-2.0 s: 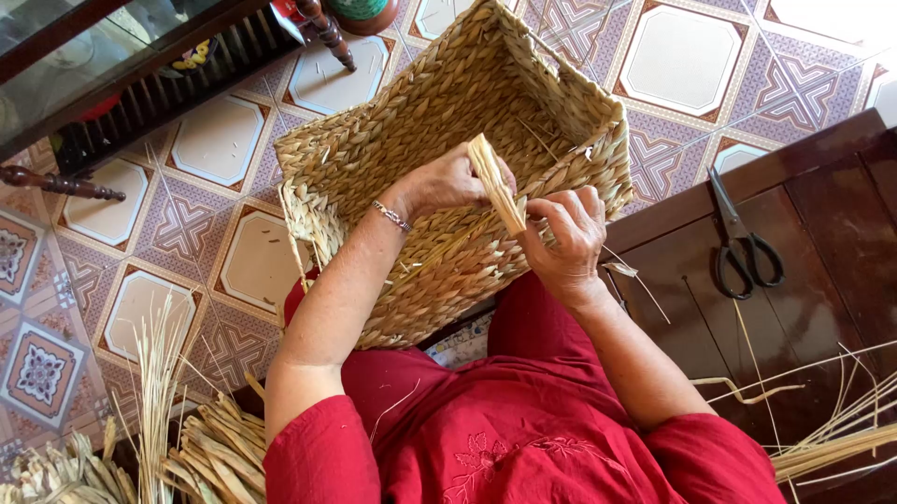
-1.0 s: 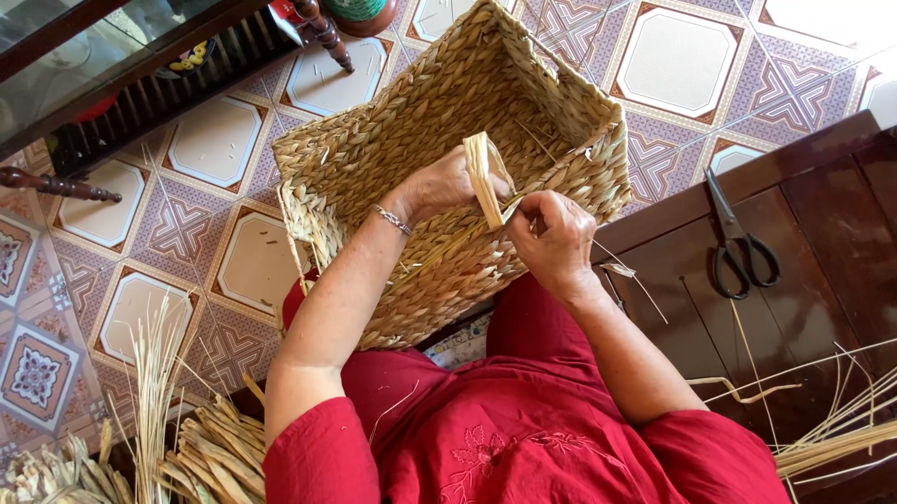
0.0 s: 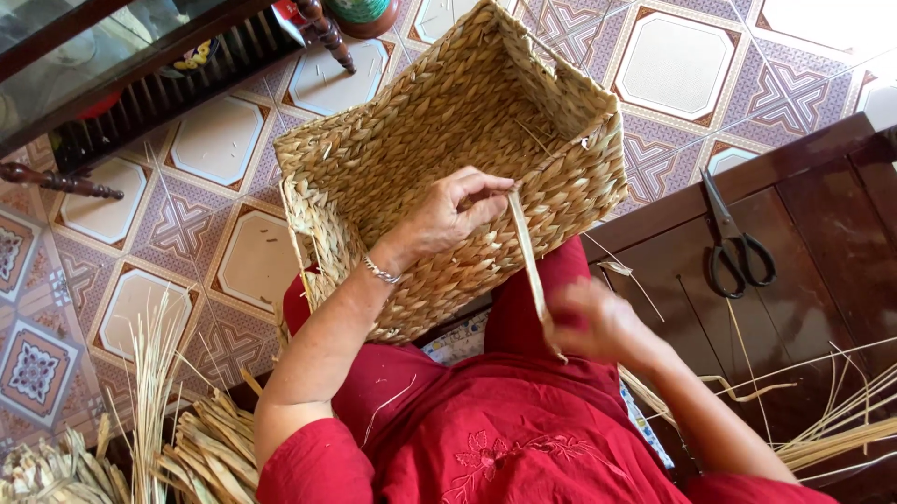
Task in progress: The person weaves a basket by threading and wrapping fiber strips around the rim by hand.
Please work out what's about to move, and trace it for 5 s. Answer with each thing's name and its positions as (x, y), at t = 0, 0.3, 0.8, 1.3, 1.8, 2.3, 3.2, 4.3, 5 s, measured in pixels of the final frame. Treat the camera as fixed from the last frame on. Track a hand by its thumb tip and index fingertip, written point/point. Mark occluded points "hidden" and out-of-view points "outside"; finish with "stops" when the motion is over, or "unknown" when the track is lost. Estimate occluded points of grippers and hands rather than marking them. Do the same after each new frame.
woven rectangular basket: (453, 169) (466, 160) (453, 200) stops
flat dried fiber strip: (533, 269) (548, 269) (555, 250) (546, 251) (554, 256) (461, 183) (434, 128) (468, 141) (475, 140)
left hand: (505, 207)/(512, 188) (478, 233)/(465, 216) (494, 209)/(480, 225) (516, 171)/(511, 157) (513, 189)/(525, 151) (481, 131)/(494, 140) (396, 104)/(368, 112) (490, 167)/(494, 158) (501, 174)/(507, 170)
right hand: (555, 334)/(555, 310) (532, 228)/(521, 232) (535, 207)/(522, 217) (525, 222)/(539, 243) (536, 233)/(551, 256) (533, 169)/(525, 140) (514, 209)/(506, 177) (515, 181)/(529, 182) (517, 182)/(526, 183)

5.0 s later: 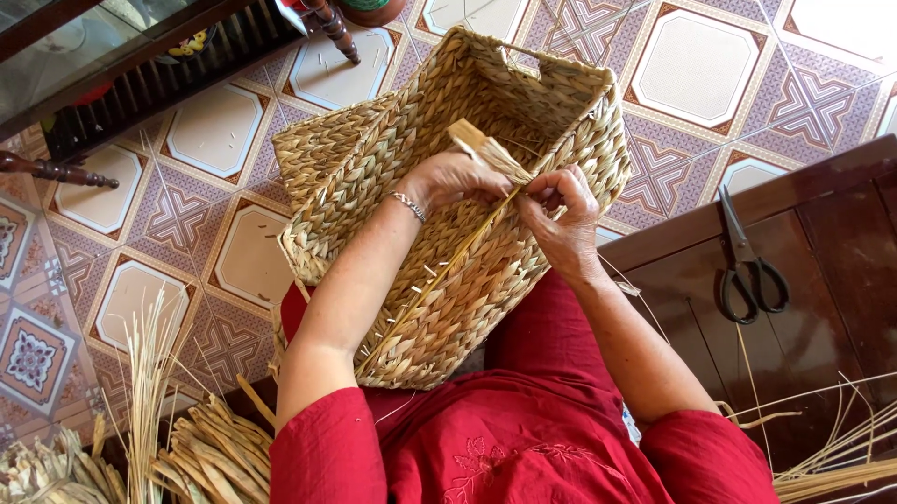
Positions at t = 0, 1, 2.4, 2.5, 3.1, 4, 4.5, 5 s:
flat dried fiber strip: (484, 147) (539, 241) (549, 268) (552, 272) (445, 117) (473, 154) (467, 169) (478, 164)
left hand: (509, 182)/(514, 178) (507, 192)/(508, 177) (510, 194)/(506, 180) (504, 207)/(500, 191) (484, 155)/(489, 156) (453, 137)/(471, 153) (484, 189)/(488, 173) (501, 194)/(502, 177)
right hand: (525, 190)/(534, 192) (577, 293)/(584, 294) (525, 240)/(534, 259) (533, 241)/(534, 262) (527, 194)/(528, 175) (536, 213)/(515, 202) (542, 216)/(512, 200) (540, 223)/(513, 204)

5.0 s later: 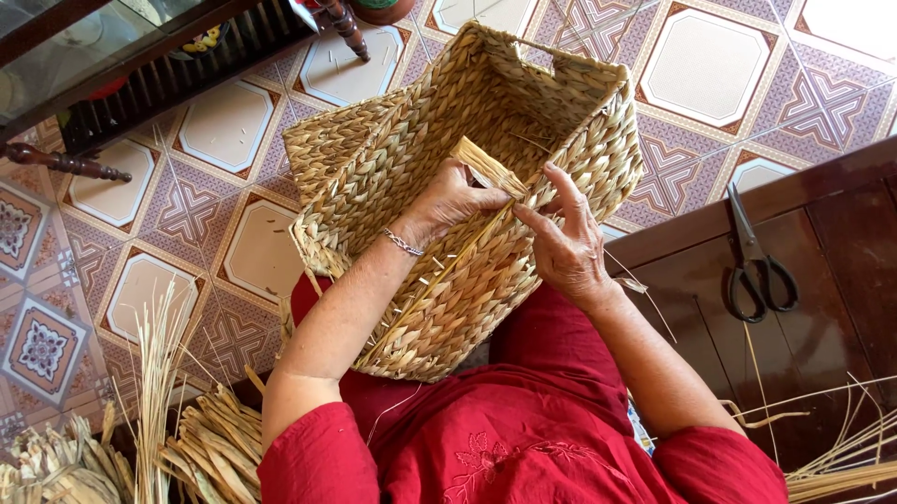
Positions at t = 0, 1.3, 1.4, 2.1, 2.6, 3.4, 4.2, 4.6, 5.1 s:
flat dried fiber strip: (486, 165) (534, 258) (532, 258) (543, 271) (536, 271) (445, 145) (470, 167) (476, 176) (484, 179)
left hand: (509, 195)/(510, 178) (510, 213)/(519, 191) (513, 213)/(520, 197) (514, 210)/(512, 193) (510, 206)/(506, 196) (469, 160)/(464, 145) (438, 151)/(449, 152) (489, 194)/(491, 180) (499, 205)/(497, 190)
right hand: (548, 225)/(521, 206) (564, 327)/(572, 324) (557, 326)/(564, 322) (534, 256)/(539, 268) (530, 268)/(544, 285) (522, 203)/(516, 178) (513, 228)/(510, 211) (511, 234)/(515, 203) (511, 234)/(513, 210)

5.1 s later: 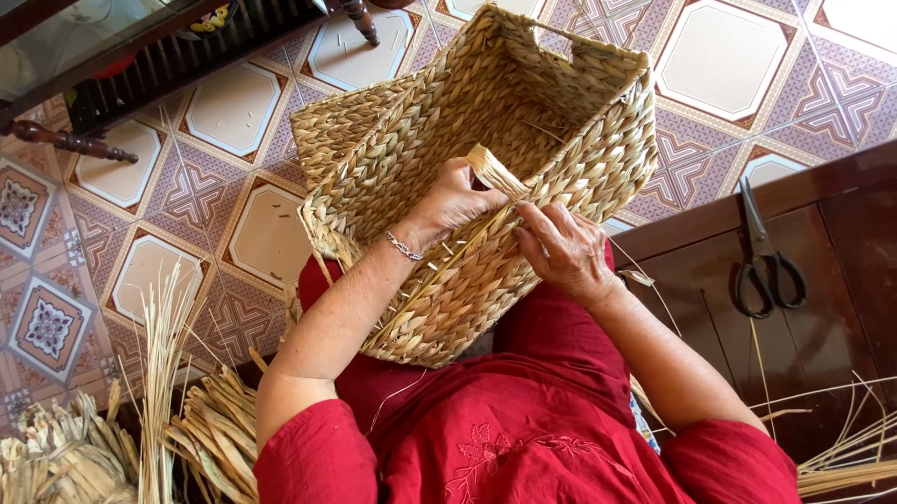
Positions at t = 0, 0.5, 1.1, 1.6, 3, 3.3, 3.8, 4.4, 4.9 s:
flat dried fiber strip: (493, 169) (493, 176) (542, 247) (539, 240) (448, 140) (450, 135) (462, 138) (478, 143) (477, 172)
left hand: (508, 197)/(506, 181) (505, 198)/(511, 180) (509, 207)/(521, 173) (535, 190)/(512, 186) (474, 160)/(491, 173) (477, 164)/(491, 167) (464, 132)/(441, 71) (464, 197)/(463, 208) (429, 143)/(431, 135)
right hand: (519, 227)/(522, 203) (523, 209)/(526, 206) (584, 303)/(581, 308) (537, 251)/(540, 271) (529, 218)/(509, 199) (528, 213)/(503, 196) (532, 223)/(506, 198) (533, 214)/(505, 193) (537, 225)/(510, 201)

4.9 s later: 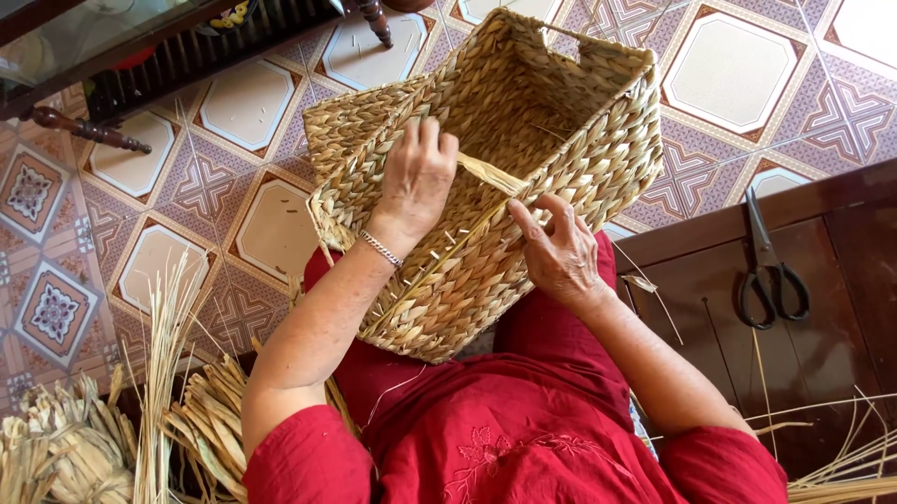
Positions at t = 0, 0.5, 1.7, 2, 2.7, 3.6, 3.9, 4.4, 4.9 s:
flat dried fiber strip: (484, 172) (492, 175) (497, 179) (495, 182) (526, 237) (518, 231) (528, 233) (448, 166) (459, 208)
left hand: (437, 143)/(439, 134) (495, 195)/(497, 176) (505, 201)/(510, 171) (503, 205)/(510, 176) (505, 213)/(517, 179) (518, 190)/(506, 199) (500, 219)/(515, 187) (485, 186)/(482, 203) (482, 218)/(488, 210)
right hand: (541, 227)/(515, 202) (538, 227)/(516, 201) (538, 239)/(516, 210) (515, 214)/(527, 205) (566, 274)/(561, 276) (521, 259)/(534, 272) (530, 260)/(533, 276) (528, 189)/(521, 163) (525, 188)/(516, 171)

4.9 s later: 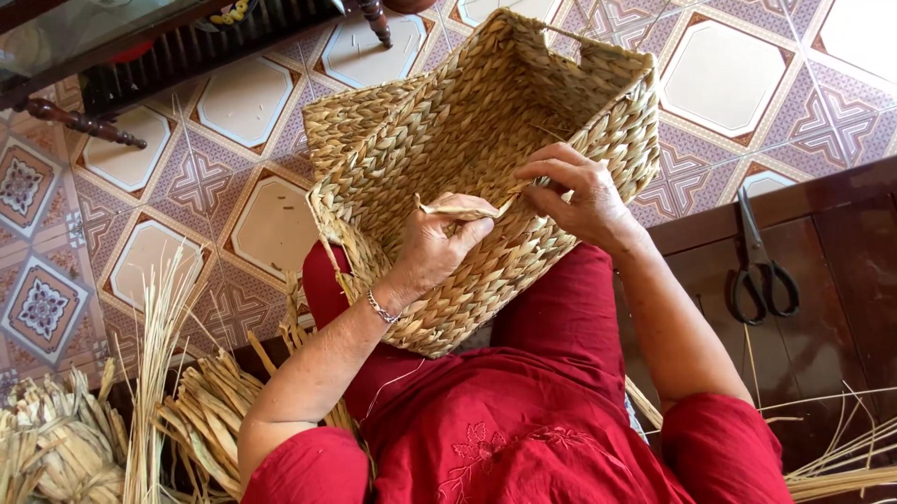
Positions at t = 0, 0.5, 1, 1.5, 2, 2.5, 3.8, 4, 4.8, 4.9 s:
flat dried fiber strip: (462, 211) (510, 260) (470, 197) (472, 162) (490, 185) (496, 193) (543, 245) (540, 255) (521, 243) (513, 255)
left hand: (485, 222)/(492, 213) (515, 263)/(503, 253) (474, 196)/(481, 192) (453, 178)/(455, 136) (469, 178)/(484, 164) (505, 208)/(508, 189) (518, 211)/(521, 201) (525, 201)/(520, 189) (509, 254)/(522, 199) (512, 242)/(529, 213)
right hand: (528, 192)/(520, 176) (522, 196)/(519, 177) (519, 203)/(513, 193) (526, 208)/(526, 189) (536, 227)/(520, 213) (529, 228)/(525, 211) (592, 281)/(593, 285) (591, 258)/(579, 269) (514, 271)/(532, 288) (497, 281)/(522, 296)

